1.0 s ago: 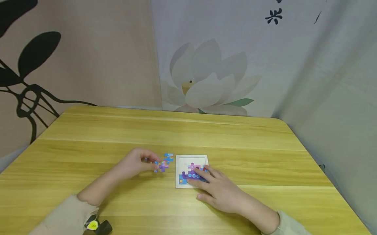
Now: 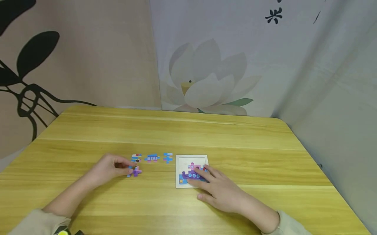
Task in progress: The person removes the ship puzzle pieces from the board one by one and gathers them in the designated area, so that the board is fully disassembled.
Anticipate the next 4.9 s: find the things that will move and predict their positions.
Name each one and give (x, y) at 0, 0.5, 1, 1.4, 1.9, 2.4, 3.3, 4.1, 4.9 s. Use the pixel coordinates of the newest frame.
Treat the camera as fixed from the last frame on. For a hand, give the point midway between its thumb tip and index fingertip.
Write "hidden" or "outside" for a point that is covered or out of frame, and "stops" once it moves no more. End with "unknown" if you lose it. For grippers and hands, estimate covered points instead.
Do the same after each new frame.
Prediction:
left hand: (131, 170) (132, 171) (131, 170) (134, 167) (144, 165) (160, 166) (187, 165) stops

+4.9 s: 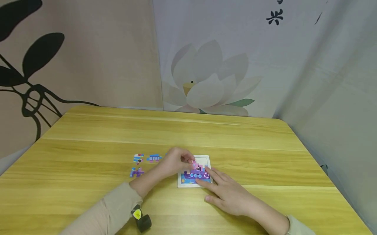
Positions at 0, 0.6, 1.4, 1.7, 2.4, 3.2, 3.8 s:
pink ship cabin puzzle piece: (195, 166) (192, 164) (175, 164) (166, 168) (154, 169) stops
left hand: (191, 165) (188, 159) (173, 159) (164, 163) (153, 165) stops

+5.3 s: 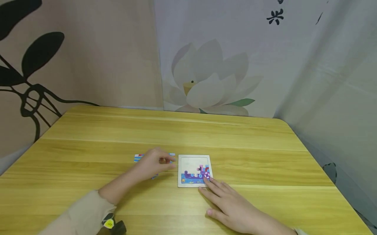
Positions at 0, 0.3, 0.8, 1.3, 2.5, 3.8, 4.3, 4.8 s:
pink, red and blue ship stern puzzle piece: (204, 169) (204, 169) (204, 169) (204, 169) (205, 168) (181, 168) (172, 170) (171, 171)
left hand: (173, 164) (182, 164) (194, 165) (199, 169) (199, 165) (176, 165) (167, 167) (165, 169)

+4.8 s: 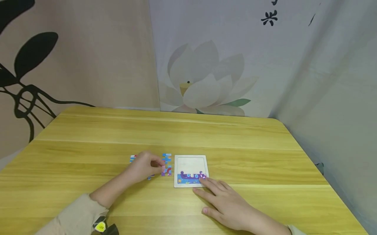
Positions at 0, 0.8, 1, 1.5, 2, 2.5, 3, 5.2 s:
blue corner puzzle piece with orange fish: (182, 179) (182, 179) (182, 179) (182, 179) (182, 178) (182, 178) (182, 177) (141, 185)
left hand: (162, 170) (163, 170) (167, 170) (177, 175) (179, 178) (180, 177) (180, 176) (137, 181)

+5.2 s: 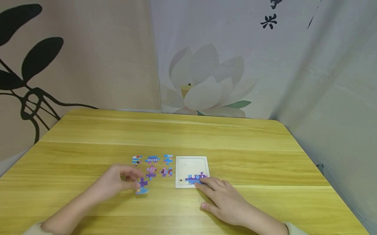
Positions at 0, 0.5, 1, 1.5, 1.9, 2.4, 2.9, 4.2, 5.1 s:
blue corner puzzle piece with orange fish: (142, 186) (133, 190) stops
left hand: (138, 182) (130, 185) (128, 185) (129, 185) (130, 184) (140, 177) (162, 176) (187, 180) (187, 180)

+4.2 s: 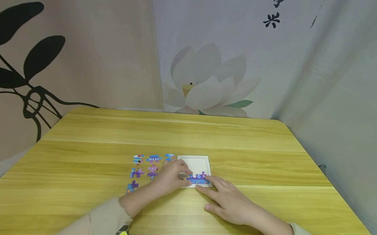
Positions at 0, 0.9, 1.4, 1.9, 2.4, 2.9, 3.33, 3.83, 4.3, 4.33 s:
purple hull puzzle piece with portholes: (194, 179) (194, 178) (195, 178) (195, 176) (192, 179) (180, 181) (169, 182) (157, 185) (153, 187) (153, 187)
left hand: (188, 179) (188, 179) (188, 178) (188, 175) (185, 177) (174, 179) (163, 180) (151, 182) (146, 185) (146, 185)

